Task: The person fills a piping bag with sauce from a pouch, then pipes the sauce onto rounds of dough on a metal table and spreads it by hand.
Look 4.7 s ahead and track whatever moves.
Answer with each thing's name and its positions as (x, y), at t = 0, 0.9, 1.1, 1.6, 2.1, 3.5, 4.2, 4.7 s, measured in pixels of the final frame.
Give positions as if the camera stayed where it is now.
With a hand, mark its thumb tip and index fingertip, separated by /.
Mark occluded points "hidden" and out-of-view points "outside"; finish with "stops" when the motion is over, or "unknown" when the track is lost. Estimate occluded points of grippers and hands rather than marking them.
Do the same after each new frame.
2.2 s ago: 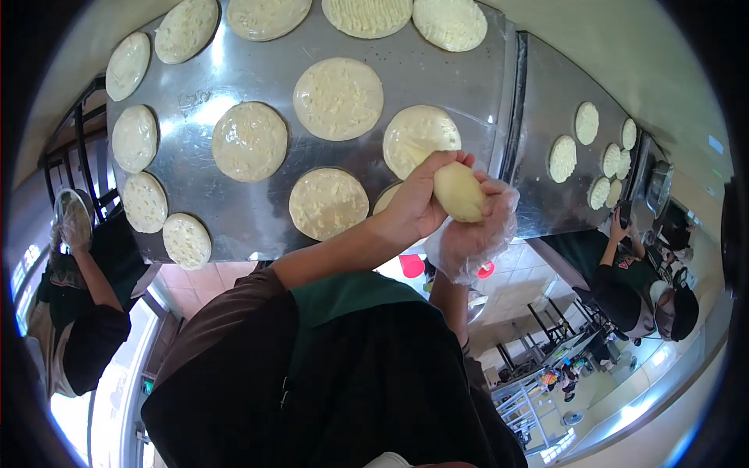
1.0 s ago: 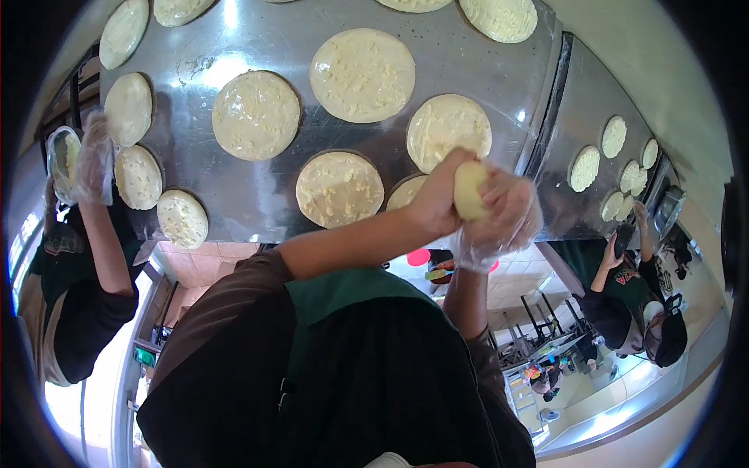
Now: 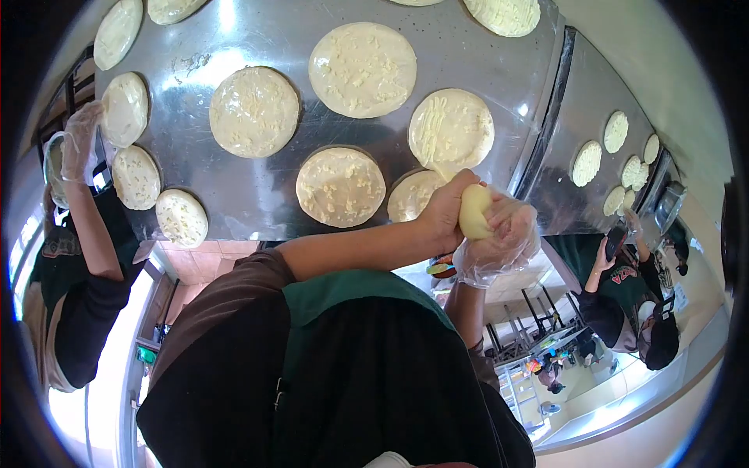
piping bag of pale yellow sauce: (474, 211) (503, 150) (494, 182) (514, 147) (512, 175) (527, 167) (514, 197) (526, 185)
left hand: (475, 170)/(490, 183) (504, 116)/(520, 131) (494, 150)/(506, 162) (513, 113)/(529, 130) (510, 143)/(517, 153) (529, 137)/(531, 148) (516, 165)/(520, 177) (525, 158)/(528, 169)
right hand: (522, 212)/(496, 219) (567, 163)/(527, 164) (545, 189)/(519, 199) (560, 158)/(536, 165) (559, 185)/(537, 196) (564, 181)/(553, 183) (557, 220)/(541, 215) (562, 201)/(547, 206)

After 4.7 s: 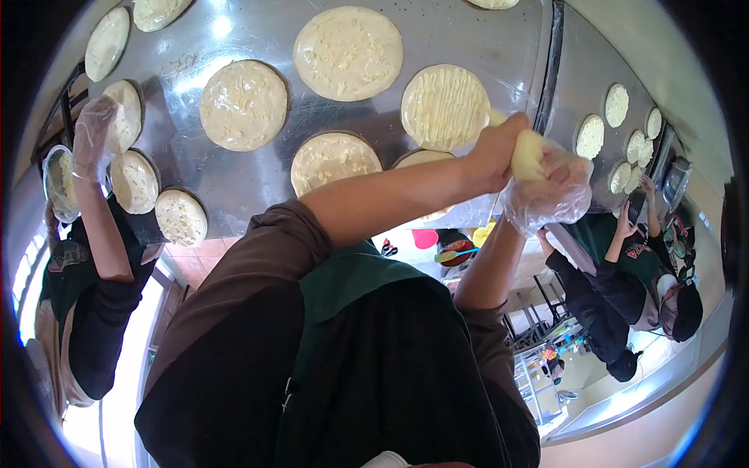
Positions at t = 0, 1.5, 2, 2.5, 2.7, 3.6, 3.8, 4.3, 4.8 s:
piping bag of pale yellow sauce: (527, 154) (457, 192) (433, 229) (430, 239) (430, 260) (449, 238) (442, 267) (448, 265) (460, 240)
left hand: (524, 128)/(528, 139) (456, 153)/(475, 166) (435, 197)/(446, 207) (437, 205)/(450, 212) (433, 223)/(446, 230) (451, 201)/(457, 211) (447, 235)/(449, 242) (453, 234)/(454, 239) (462, 209)/(467, 215)
right hand: (566, 166)/(551, 175) (492, 195)/(498, 192) (456, 238)/(457, 214) (442, 246)/(457, 233) (455, 259)/(446, 253) (469, 245)/(473, 240) (462, 270)/(467, 261) (474, 270)/(465, 271) (485, 248)/(473, 247)

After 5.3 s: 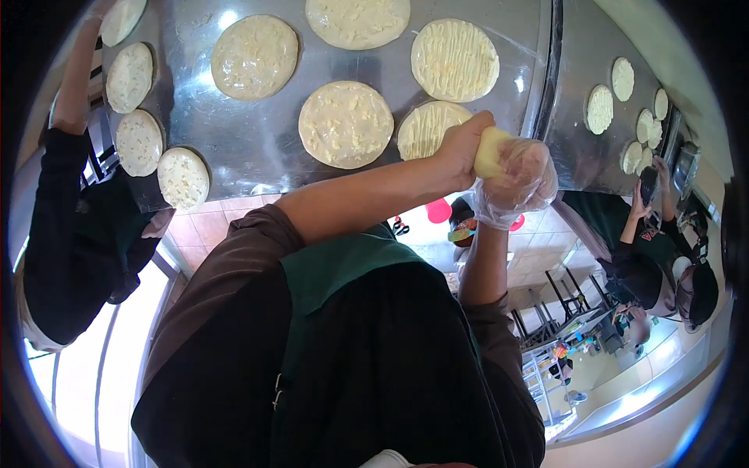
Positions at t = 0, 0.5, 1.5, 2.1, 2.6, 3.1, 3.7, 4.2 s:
piping bag of pale yellow sauce: (490, 153) (490, 176) (487, 217) (493, 214) (501, 186) (512, 177) (514, 185) (536, 207)
left hand: (490, 125)/(495, 134) (492, 148)/(494, 155) (491, 188)/(490, 195) (495, 186)/(495, 194) (505, 162)/(504, 169) (514, 148)/(514, 159) (517, 161)/(516, 169) (422, 201)/(420, 206)
right hand: (503, 150)/(520, 154) (523, 180)/(507, 181) (525, 220)/(512, 223) (524, 210)/(514, 219) (526, 186)/(522, 191) (524, 173)/(532, 185) (538, 186)/(536, 192) (588, 245)/(562, 244)

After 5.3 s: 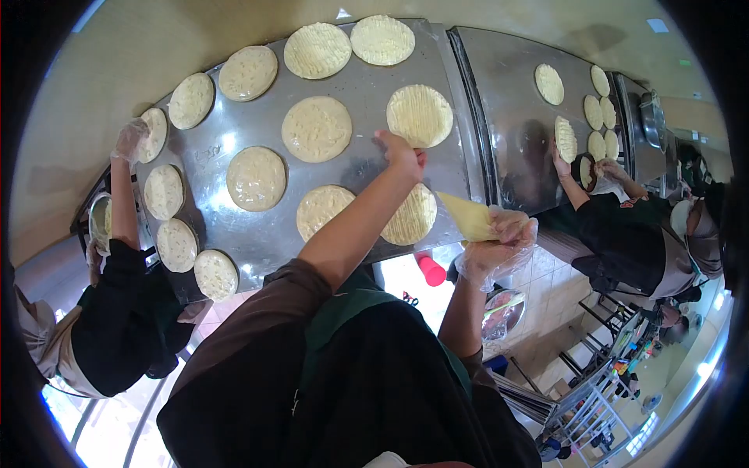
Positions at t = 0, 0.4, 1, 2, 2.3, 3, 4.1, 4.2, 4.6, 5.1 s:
piping bag of pale yellow sauce: (473, 219) (479, 218) (480, 210) (455, 166) (435, 165) (384, 117) (322, 100) (323, 110) (316, 99) (325, 92)
round of dough: (419, 115) (412, 93) (412, 86) stops
round of dough: (408, 214) (408, 214) (404, 207) (412, 151) stops
large round of dough: (316, 129) (316, 129) (316, 129) (316, 129) (317, 129) (334, 112) (292, 88) stops
left hand: (375, 130)/(400, 144) (372, 122)/(398, 132) (374, 227)/(402, 234) (376, 186)/(393, 190) (286, 155)/(299, 155) (292, 125)/(298, 129) (309, 80)/(322, 81) (313, 94)/(326, 94) (317, 88)/(332, 87) (325, 80)/(339, 78)
right hand: (536, 225)/(511, 242) (543, 224)/(518, 241) (549, 220)/(522, 234) (529, 168)/(500, 184) (512, 163)/(485, 180) (457, 99)/(433, 125) (337, 88)/(348, 75) (329, 94)/(337, 76) (319, 60)/(321, 84) (327, 58)/(335, 75)

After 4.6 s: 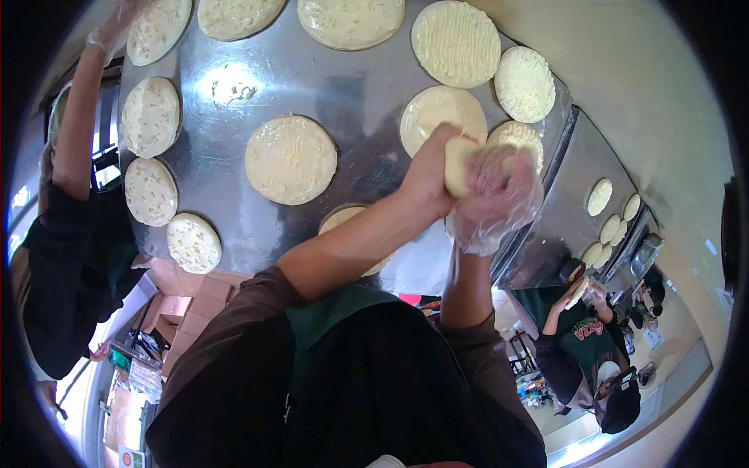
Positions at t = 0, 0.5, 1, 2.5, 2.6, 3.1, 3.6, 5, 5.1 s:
piping bag of pale yellow sauce: (461, 165) (473, 156) (487, 140) (483, 197) (498, 165) (488, 204) (490, 213) (525, 175) (529, 171)
left hand: (457, 127)/(474, 141) (470, 121)/(486, 134) (483, 105)/(499, 119) (478, 166)/(489, 178) (496, 133)/(506, 146) (485, 173)/(494, 184) (487, 178)/(494, 187) (521, 146)/(526, 157) (525, 142)/(530, 154)
right hand: (527, 160)/(497, 181) (533, 163)/(511, 169) (548, 142)/(523, 156) (512, 193)/(535, 187) (523, 162)/(546, 160) (535, 209)/(516, 219) (538, 219)/(519, 231) (578, 181)/(557, 193) (579, 178)/(558, 190)

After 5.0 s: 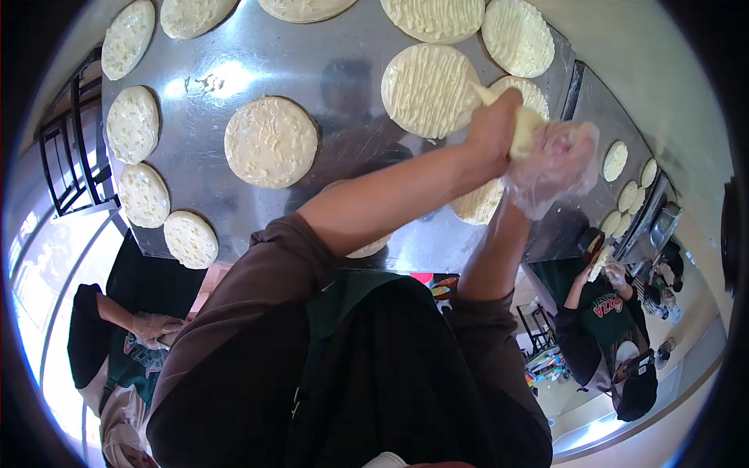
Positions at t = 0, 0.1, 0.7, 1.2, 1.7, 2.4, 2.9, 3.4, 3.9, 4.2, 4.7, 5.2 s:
piping bag of pale yellow sauce: (524, 131) (529, 126) (528, 151) (529, 158) (357, 285) (326, 282) (346, 284) (348, 291) (365, 273) (369, 284) (375, 297) (383, 298)
left hand: (518, 99)/(526, 112) (522, 95)/(530, 108) (523, 119)/(527, 133) (523, 123)/(529, 135) (357, 256)/(367, 268) (330, 245)/(347, 256) (345, 254)/(357, 261) (356, 257)/(367, 261) (367, 234)/(377, 243) (380, 267)/(382, 263) (377, 275)/(381, 278) (385, 275)/(388, 276)
right hand: (587, 133)/(563, 149) (589, 130)/(565, 145) (586, 155)/(563, 167) (595, 188)/(568, 192) (373, 298)/(362, 283) (340, 294)/(324, 294) (343, 293)/(352, 290) (351, 308)/(352, 308) (370, 287)/(371, 280) (376, 297)/(377, 289) (382, 297)/(393, 291) (389, 300)/(404, 290)

